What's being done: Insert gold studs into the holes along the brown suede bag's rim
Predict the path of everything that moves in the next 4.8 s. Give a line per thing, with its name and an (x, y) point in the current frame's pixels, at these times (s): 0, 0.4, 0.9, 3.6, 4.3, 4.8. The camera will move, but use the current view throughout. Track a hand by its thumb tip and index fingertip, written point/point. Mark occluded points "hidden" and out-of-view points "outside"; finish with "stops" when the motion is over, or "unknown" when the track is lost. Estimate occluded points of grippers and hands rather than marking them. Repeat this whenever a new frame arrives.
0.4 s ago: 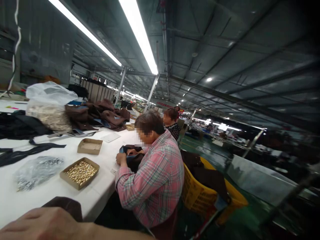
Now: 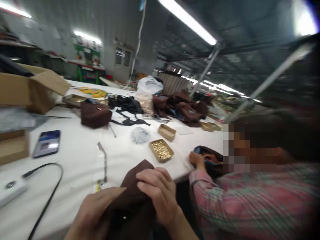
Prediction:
brown suede bag with blue lining: (131, 203) (124, 204) (122, 210) (123, 174) (123, 173) (124, 179)
left hand: (114, 205)/(125, 195) (102, 201)/(112, 192) (102, 200)/(103, 213) (130, 150)/(123, 151) (159, 150)/(158, 147) (155, 142)/(154, 145)
right hand: (148, 191)/(138, 186) (145, 190)/(136, 194) (138, 194)/(129, 198) (128, 167)/(130, 167) (130, 168)/(129, 167) (131, 168)/(130, 166)

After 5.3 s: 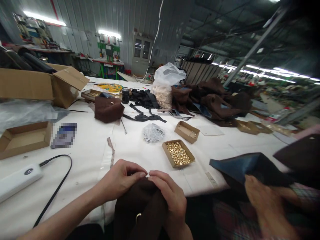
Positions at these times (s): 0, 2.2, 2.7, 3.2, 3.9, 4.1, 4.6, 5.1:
brown suede bag with blue lining: (142, 210) (140, 180) (142, 215) (144, 206) (145, 209) (145, 210) (127, 227) outside
right hand: (155, 187)/(148, 180) (157, 165)/(156, 164) (138, 166)/(124, 147) (143, 161)/(136, 157) (142, 169)/(140, 160) (145, 162)/(143, 160) (156, 175)/(150, 173) (162, 214)/(153, 197)

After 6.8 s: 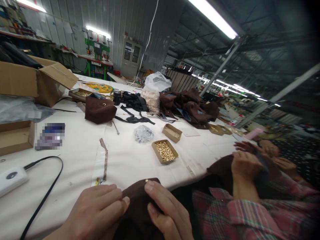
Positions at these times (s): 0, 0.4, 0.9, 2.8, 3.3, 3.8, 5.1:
brown suede bag with blue lining: (138, 213) (135, 218) (143, 218) (142, 156) (132, 170) (133, 175) (144, 207)
small gold stud: (146, 180) (150, 185) (153, 184) hidden hidden hidden hidden
left hand: (121, 202)/(122, 218) (121, 208)/(138, 200) (124, 199)/(148, 199) unknown

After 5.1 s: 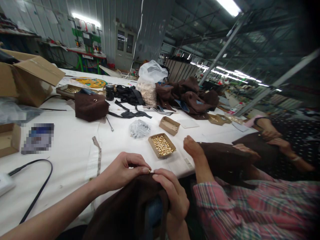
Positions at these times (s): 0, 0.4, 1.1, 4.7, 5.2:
brown suede bag with blue lining: (133, 210) (129, 213) (130, 214) (102, 203) (103, 207)
left hand: (151, 170)/(151, 174) (150, 173)/(149, 177) (144, 167)/(143, 182) unknown
right hand: (162, 186)/(154, 179) (161, 190)/(152, 180) (160, 172)/(153, 169) (116, 175)/(119, 164) (114, 182)/(113, 172)

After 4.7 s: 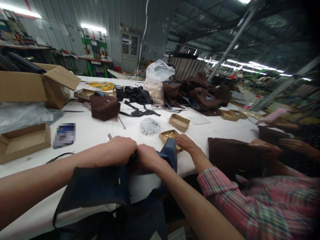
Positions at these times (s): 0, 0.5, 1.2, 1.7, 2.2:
brown suede bag with blue lining: (122, 190) (124, 193) (132, 216) (138, 218) (139, 216)
right hand: (133, 166)/(134, 157) (131, 173)/(129, 165) (146, 183)/(138, 181) (156, 206)/(147, 203) (160, 214)/(151, 219)

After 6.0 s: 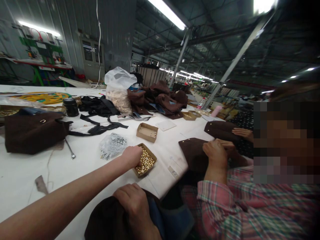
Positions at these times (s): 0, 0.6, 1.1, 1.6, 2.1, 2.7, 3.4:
brown suede bag with blue lining: (122, 219) (142, 210) (128, 226) outside outside outside outside
left hand: (143, 162)/(139, 158) (140, 160)/(138, 161) (138, 158)/(139, 163) (119, 184)/(121, 184) outside/(109, 239) outside outside
right hand: (117, 199)/(116, 198) (113, 199)/(115, 197) (116, 202)/(115, 198) (122, 212)/(114, 205) outside outside outside

